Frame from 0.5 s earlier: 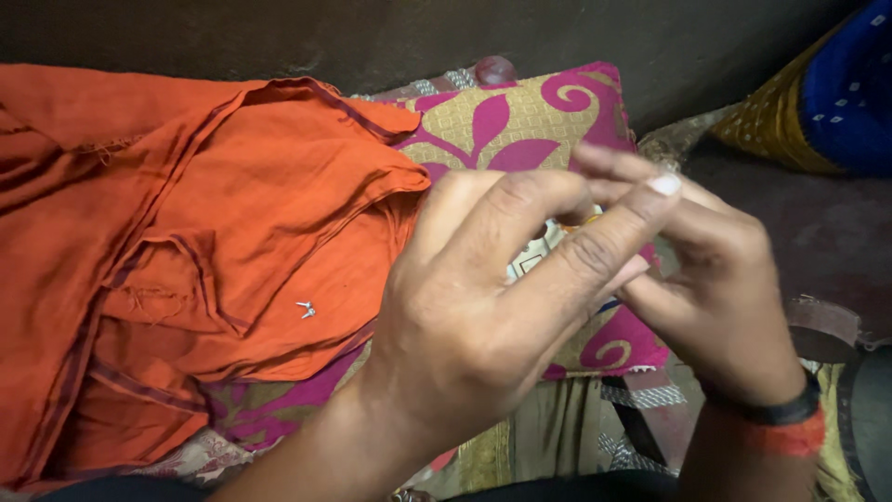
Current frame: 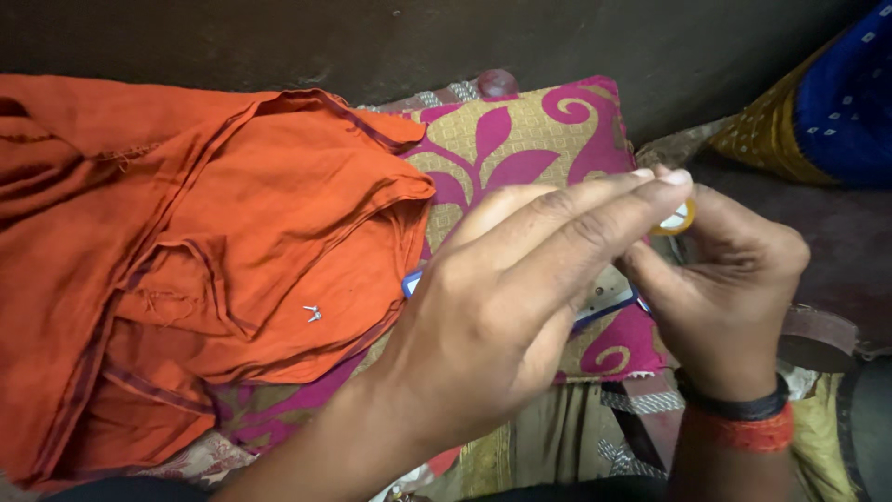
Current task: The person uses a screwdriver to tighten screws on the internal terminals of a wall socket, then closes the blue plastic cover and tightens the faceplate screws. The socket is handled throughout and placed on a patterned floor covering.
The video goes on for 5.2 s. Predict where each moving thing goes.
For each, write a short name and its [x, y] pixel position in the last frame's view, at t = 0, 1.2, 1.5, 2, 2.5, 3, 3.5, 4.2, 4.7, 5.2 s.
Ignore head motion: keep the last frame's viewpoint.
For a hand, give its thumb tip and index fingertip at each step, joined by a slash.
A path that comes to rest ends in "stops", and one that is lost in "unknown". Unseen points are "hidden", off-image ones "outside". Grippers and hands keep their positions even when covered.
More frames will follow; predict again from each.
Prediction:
yellow-handled screwdriver: [669, 218] [614, 219] [614, 205] [629, 222] [612, 228] [608, 225] [604, 228] [619, 212] [647, 228] [635, 215]
left hand: [582, 263]/[659, 187] [611, 275]/[684, 210] [596, 258]/[662, 201] [618, 266]/[686, 219] [625, 248]/[626, 190] [608, 237]/[609, 184] [598, 243]/[611, 200] [630, 266]/[681, 200] [611, 271]/[692, 197] [625, 271]/[683, 215]
right hand: [624, 230]/[641, 181] [629, 222]/[646, 173] [619, 252]/[637, 178] [629, 218]/[650, 172] [618, 235]/[619, 175] [602, 262]/[595, 214] [603, 259]/[592, 210] [642, 229]/[643, 176] [641, 224]/[675, 171] [630, 248]/[671, 186]

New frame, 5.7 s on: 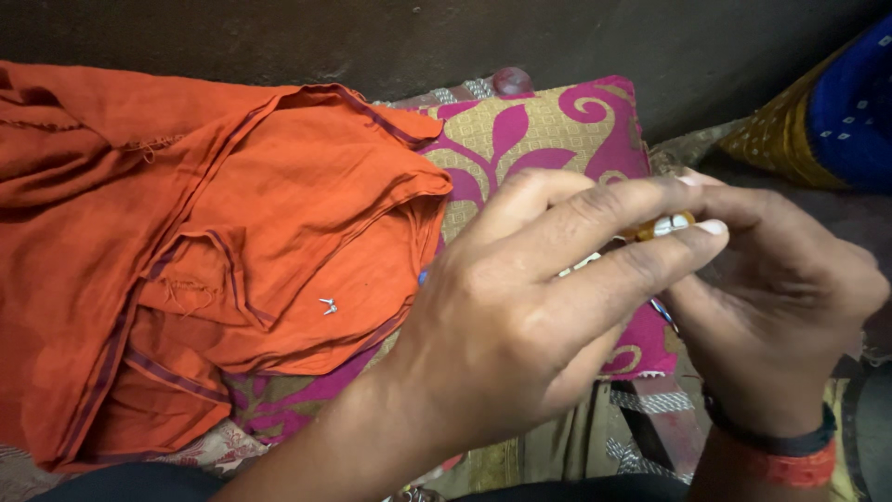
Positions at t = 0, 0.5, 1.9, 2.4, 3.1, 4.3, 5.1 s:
yellow-handled screwdriver: [659, 227] [674, 221] [677, 220] [673, 216] [668, 224] [649, 218] [647, 220]
left hand: [632, 276]/[695, 240] [611, 280]/[699, 230] [622, 274]/[672, 243] [623, 271]/[685, 231] [612, 282]/[689, 233] [624, 273]/[698, 227] [620, 273]/[704, 230]
right hand: [661, 228]/[684, 187] [653, 260]/[670, 181] [659, 229]/[703, 196] [659, 262]/[684, 171] [646, 247]/[682, 178] [658, 247]/[680, 167] [663, 255]/[680, 182]

